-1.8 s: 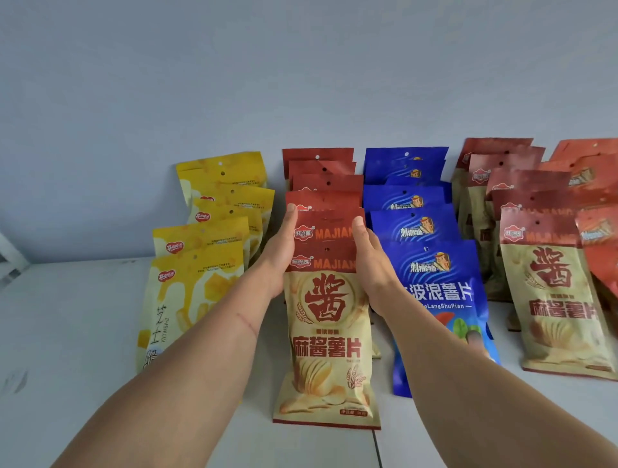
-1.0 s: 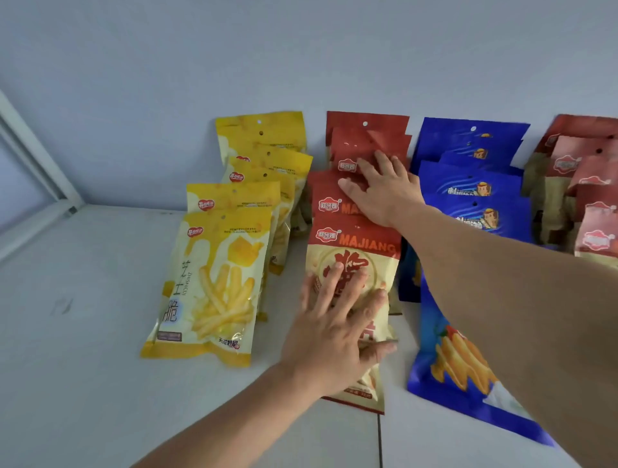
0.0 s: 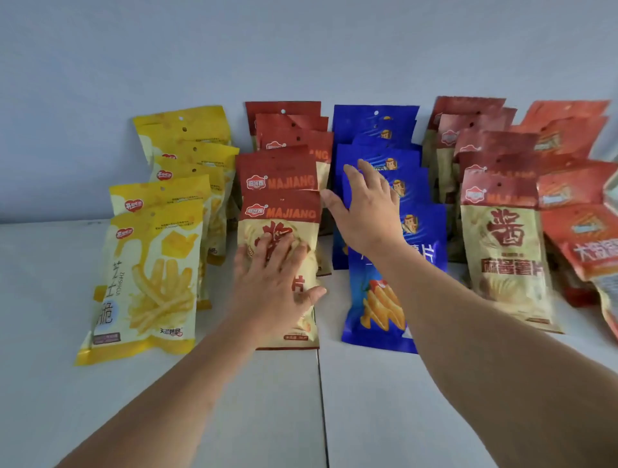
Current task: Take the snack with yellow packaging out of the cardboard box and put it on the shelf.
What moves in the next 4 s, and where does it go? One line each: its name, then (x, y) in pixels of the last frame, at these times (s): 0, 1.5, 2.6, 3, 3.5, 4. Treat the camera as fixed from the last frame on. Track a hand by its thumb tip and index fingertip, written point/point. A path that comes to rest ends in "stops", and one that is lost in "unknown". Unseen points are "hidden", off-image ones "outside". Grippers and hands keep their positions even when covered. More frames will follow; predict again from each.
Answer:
stack of blue chip bags: (391, 246) (387, 244) (389, 237) (382, 227) (385, 225) (385, 233)
left hand: (321, 284)/(301, 242) (372, 175)/(364, 183) (450, 315)/(422, 274) (436, 293)/(409, 257) (437, 285)/(410, 248) (479, 275)/(446, 235)
right hand: (326, 188)/(349, 164) (426, 159)/(414, 179) (376, 164)/(383, 137) (367, 174)/(370, 151) (381, 182)/(382, 160) (527, 225)/(539, 203)

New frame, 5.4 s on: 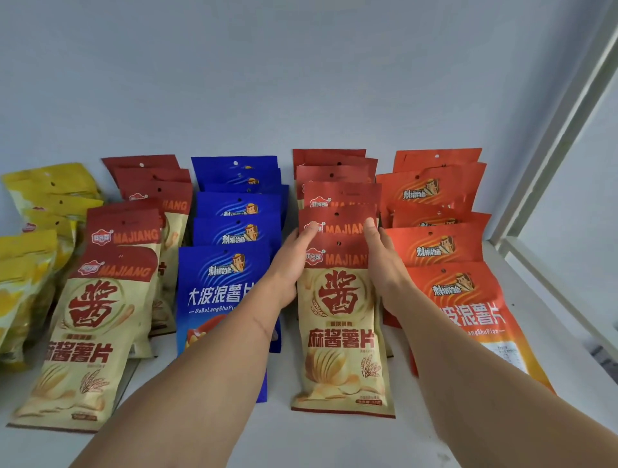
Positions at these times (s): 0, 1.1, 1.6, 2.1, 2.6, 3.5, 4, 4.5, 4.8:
stack of orange chip bags: (454, 290) (454, 290) (454, 290) (457, 307) (450, 300) (443, 272) (453, 267) (449, 261) (446, 262)
left hand: (319, 223)/(318, 231) (372, 359)/(359, 312) (377, 355)/(359, 300) (476, 347)/(410, 309) (445, 278)/(403, 274) (435, 245)/(395, 238) (491, 322)/(452, 282) (473, 316)/(454, 270) (469, 314)/(447, 274)
right hand: (370, 218)/(376, 225) (320, 211)/(336, 186) (361, 227)/(380, 194) (479, 323)/(494, 307) (481, 277)/(483, 277) (461, 244)/(460, 242) (449, 211)/(473, 180) (423, 207)/(426, 181) (419, 211)/(423, 186)

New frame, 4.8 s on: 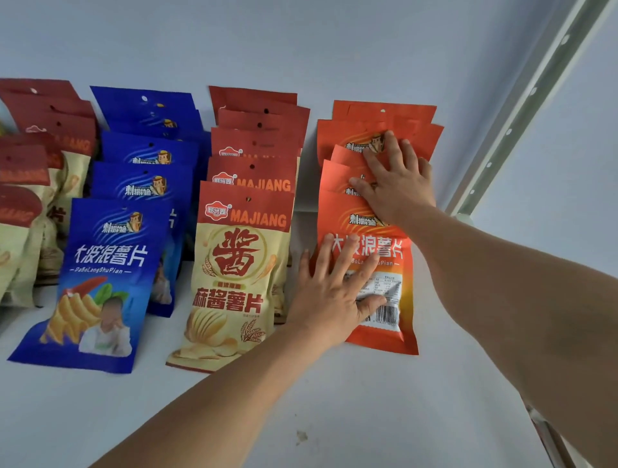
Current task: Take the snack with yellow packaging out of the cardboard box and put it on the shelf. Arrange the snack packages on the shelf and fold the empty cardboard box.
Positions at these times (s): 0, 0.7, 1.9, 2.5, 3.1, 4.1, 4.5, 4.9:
stack of orange chip bags: (369, 236) (369, 254) hidden hidden hidden hidden hidden hidden
left hand: (379, 295)/(371, 250) (365, 326)/(350, 302) unknown
right hand: (355, 176)/(369, 147) (396, 306)/(399, 287) unknown

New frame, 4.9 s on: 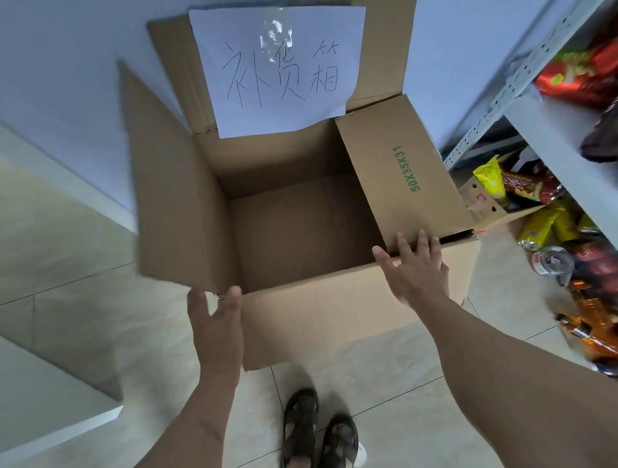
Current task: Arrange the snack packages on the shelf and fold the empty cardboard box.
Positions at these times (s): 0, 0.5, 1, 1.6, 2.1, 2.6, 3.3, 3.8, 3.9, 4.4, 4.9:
brown cardboard box: (304, 217) (323, 226) (330, 219) (316, 181) (314, 184) (320, 179) (322, 181) (324, 192) stops
left hand: (234, 286)/(201, 281) (262, 311)/(232, 282) (256, 277)/(251, 286) (159, 234)/(209, 243) (238, 218)/(183, 205) (220, 96)/(177, 100) (177, 94)/(226, 110) (227, 178)/(209, 184) (227, 181)/(190, 180) (285, 176)/(266, 174) (301, 211)/(261, 211)
right hand: (378, 247)/(401, 232) (419, 242)/(462, 236) (439, 227)/(453, 215) (341, 197)/(356, 166) (357, 199)/(387, 156) (383, 185)/(436, 160) (404, 169)/(453, 157) (417, 148)/(452, 163) (413, 151)/(451, 165) (349, 134)/(378, 117) (310, 137)/(322, 108)

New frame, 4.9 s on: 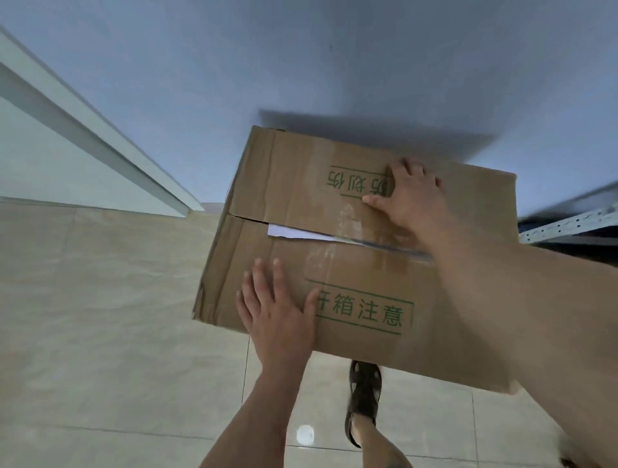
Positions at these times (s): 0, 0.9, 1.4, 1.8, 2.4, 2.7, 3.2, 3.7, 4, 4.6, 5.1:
brown cardboard box: (357, 246) (381, 303) outside outside hidden hidden hidden outside outside outside outside
left hand: (315, 288)/(274, 264) (352, 375)/(329, 364) outside outside outside unknown
right hand: (364, 195)/(393, 161) (416, 261)/(473, 220) outside outside unknown

